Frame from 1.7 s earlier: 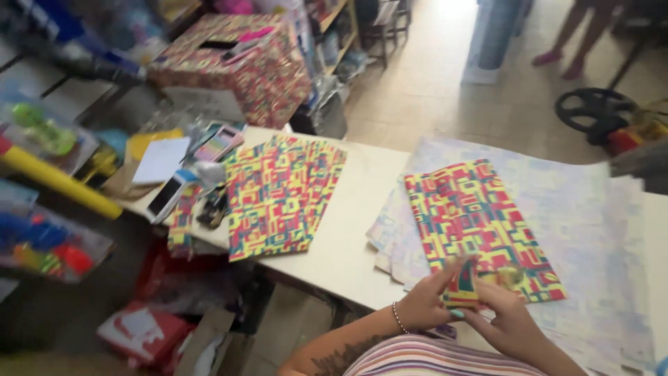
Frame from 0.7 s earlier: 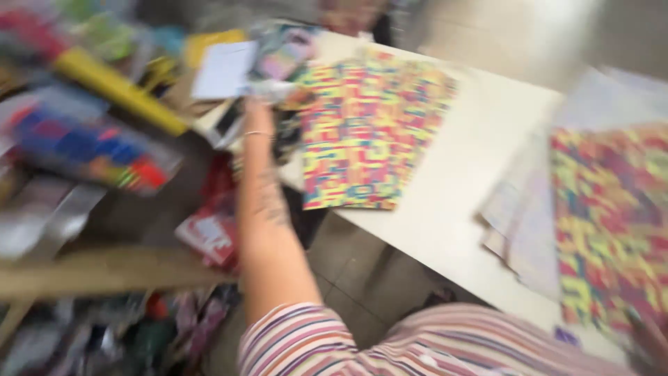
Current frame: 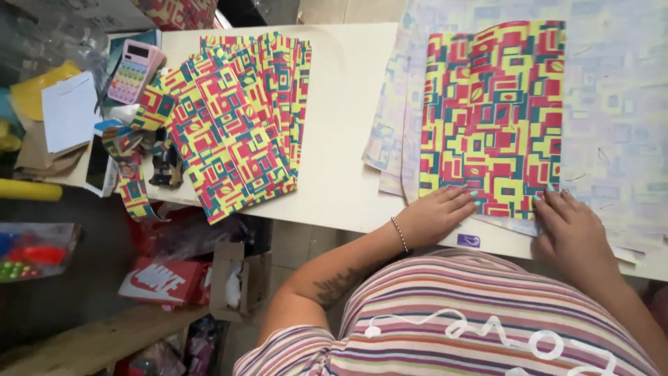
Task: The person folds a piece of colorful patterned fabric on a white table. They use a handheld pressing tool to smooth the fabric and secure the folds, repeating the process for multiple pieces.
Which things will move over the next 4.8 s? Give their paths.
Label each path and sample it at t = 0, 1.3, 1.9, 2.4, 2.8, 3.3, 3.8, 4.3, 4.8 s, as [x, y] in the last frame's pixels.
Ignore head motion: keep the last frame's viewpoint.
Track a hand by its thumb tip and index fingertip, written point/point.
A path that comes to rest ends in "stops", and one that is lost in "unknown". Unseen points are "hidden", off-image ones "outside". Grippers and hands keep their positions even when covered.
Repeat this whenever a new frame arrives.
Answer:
folded colorful patterned sheet: [493, 120] [494, 114] [511, 130] [509, 119] [506, 119] [513, 123] [517, 126] [513, 127] [520, 119]
left hand: [459, 221]/[476, 206] [490, 219]/[489, 218] [494, 212]/[489, 211] [490, 209]/[490, 213] [480, 217]/[479, 218] [456, 210]/[445, 205] [458, 215]/[471, 217] [457, 225]/[472, 212] [484, 214]/[480, 214]
right hand: [542, 233]/[537, 199] [528, 225]/[530, 221] [558, 235]/[559, 226] [534, 248]/[524, 232] [530, 257]/[521, 242] [505, 259]/[499, 226] [497, 245]/[489, 219] [540, 253]/[540, 234] [505, 227]/[506, 224]

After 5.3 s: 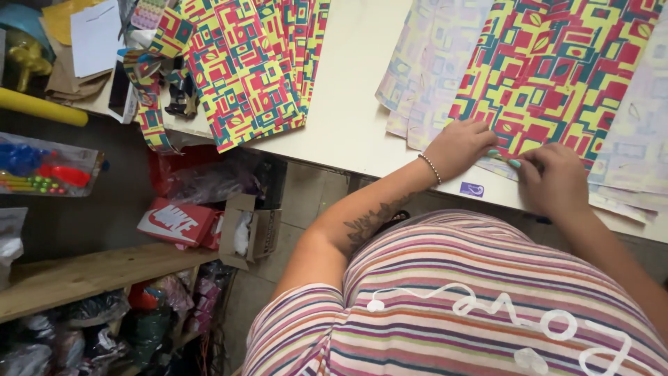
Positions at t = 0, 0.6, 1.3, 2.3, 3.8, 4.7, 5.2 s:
folded colorful patterned sheet: [553, 68] [554, 73] [553, 75] [553, 69] [535, 74] [541, 67] [531, 65]
left hand: [496, 148]/[492, 144] [490, 144]/[487, 139] [465, 138]/[459, 132] [481, 174]/[491, 152] [494, 173]/[500, 168] [526, 172]/[528, 166] [522, 168]/[525, 163]
right hand: [519, 162]/[523, 160] [568, 166]/[594, 181] [507, 184]/[503, 157] [500, 176]/[498, 153] unknown

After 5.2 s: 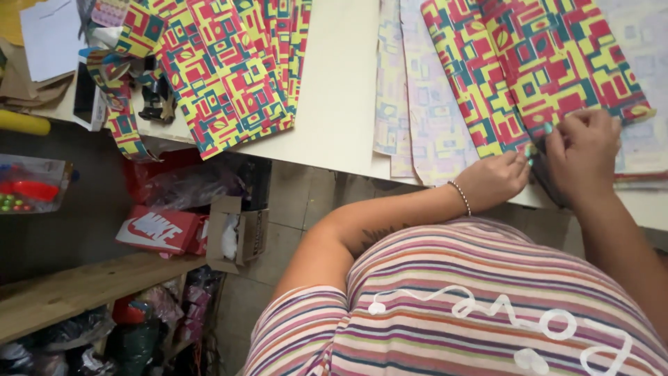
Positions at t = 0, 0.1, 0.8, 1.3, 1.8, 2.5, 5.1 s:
folded colorful patterned sheet: [532, 63] [527, 60] [528, 45] [523, 47] [519, 50] [541, 57] [439, 39]
black stapler-like pressing tool: [547, 169] [544, 164] [553, 165] [543, 134] [630, 107] [591, 111] hidden
left hand: [524, 167]/[527, 162] [524, 167]/[524, 166] [514, 159]/[514, 164] [514, 170]/[522, 145] [512, 175]/[511, 146] [497, 178]/[514, 155] [353, 89]/[344, 78]
right hand: [554, 129]/[561, 136] [550, 130]/[554, 131] [550, 157]/[590, 144] [553, 142]/[570, 128] [625, 116]/[643, 99] [601, 125]/[603, 99] unknown

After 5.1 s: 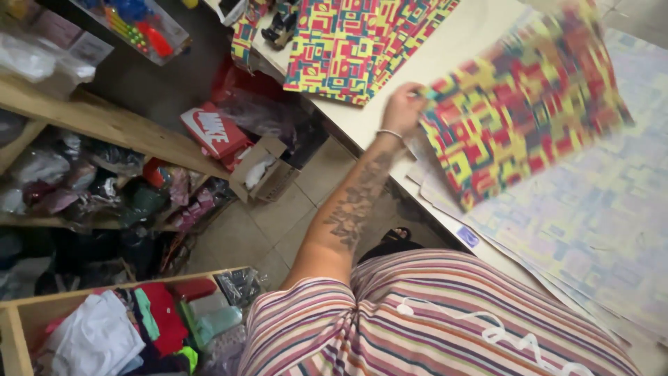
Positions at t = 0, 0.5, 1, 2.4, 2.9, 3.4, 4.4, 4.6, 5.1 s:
folded colorful patterned sheet: [522, 110] [362, 22] [351, 22] stops
colorful patterned sheet with pale back: [584, 204] [584, 204] [584, 204] [609, 179] [614, 190] [612, 188] [610, 180] [609, 166] [594, 149]
left hand: [426, 103]/[425, 91] [302, 52]/[292, 50] [429, 128]/[434, 105] [534, 182]/[558, 167] [545, 194]/[574, 171] [546, 199]/[575, 170] [497, 199]/[517, 191] [502, 200]/[513, 193] [494, 198]/[514, 189]

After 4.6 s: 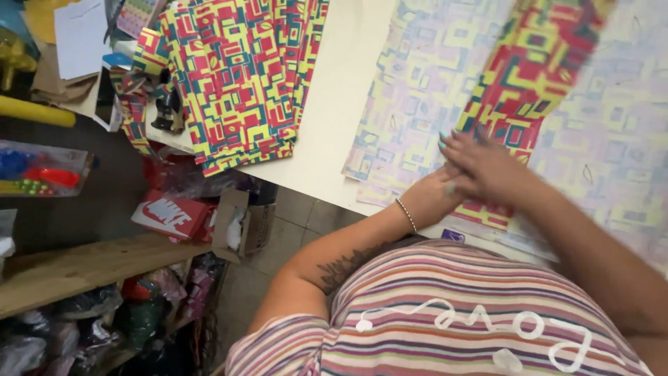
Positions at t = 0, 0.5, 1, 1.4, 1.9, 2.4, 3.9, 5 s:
colorful patterned sheet with pale back: [558, 131] [531, 115] [555, 119] [569, 140] [544, 139] [528, 148] [525, 133] [537, 133]
left hand: [471, 197]/[478, 187] [462, 199]/[477, 184] [464, 195]/[476, 182] [470, 203]/[476, 191] [493, 214]/[516, 185] [498, 215]/[516, 175] [505, 233]/[523, 186] [508, 229]/[530, 181]
right hand: [452, 182]/[443, 150] [459, 7]/outside [597, 203]/[644, 189] [604, 250]/[627, 256] [526, 247]/[534, 224] [503, 245]/[508, 219] [571, 48]/[607, 6] [517, 237]/[542, 210]

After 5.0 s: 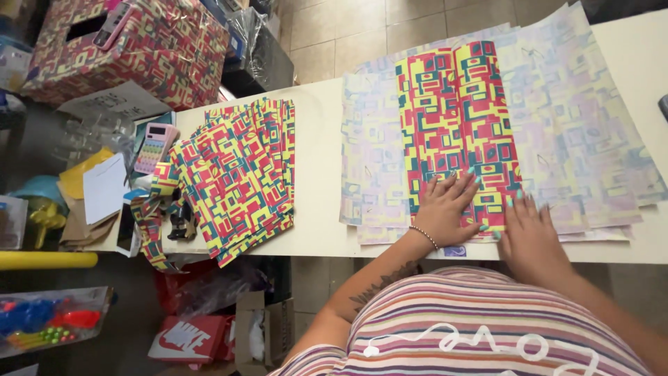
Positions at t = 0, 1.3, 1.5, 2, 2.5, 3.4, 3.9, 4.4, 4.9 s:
colorful patterned sheet with pale back: [459, 141] [461, 139] [461, 145] [506, 164] [479, 203] [418, 180] [418, 184] [427, 165] [434, 159]
left hand: [484, 225]/[481, 181] [486, 228]/[482, 183] [475, 227]/[476, 180] [520, 222]/[530, 195] [465, 211]/[466, 205] [394, 267]/[396, 261] [395, 265]/[400, 258] [423, 250]/[426, 248] [435, 239]/[437, 238]
right hand: [499, 233]/[508, 203] [490, 62]/[509, 40] [496, 63]/[517, 55] [615, 149]/[625, 142] [488, 192]/[481, 193] [483, 283]/[493, 279] [444, 282]/[437, 274] [464, 252]/[458, 244] [482, 242]/[476, 228]

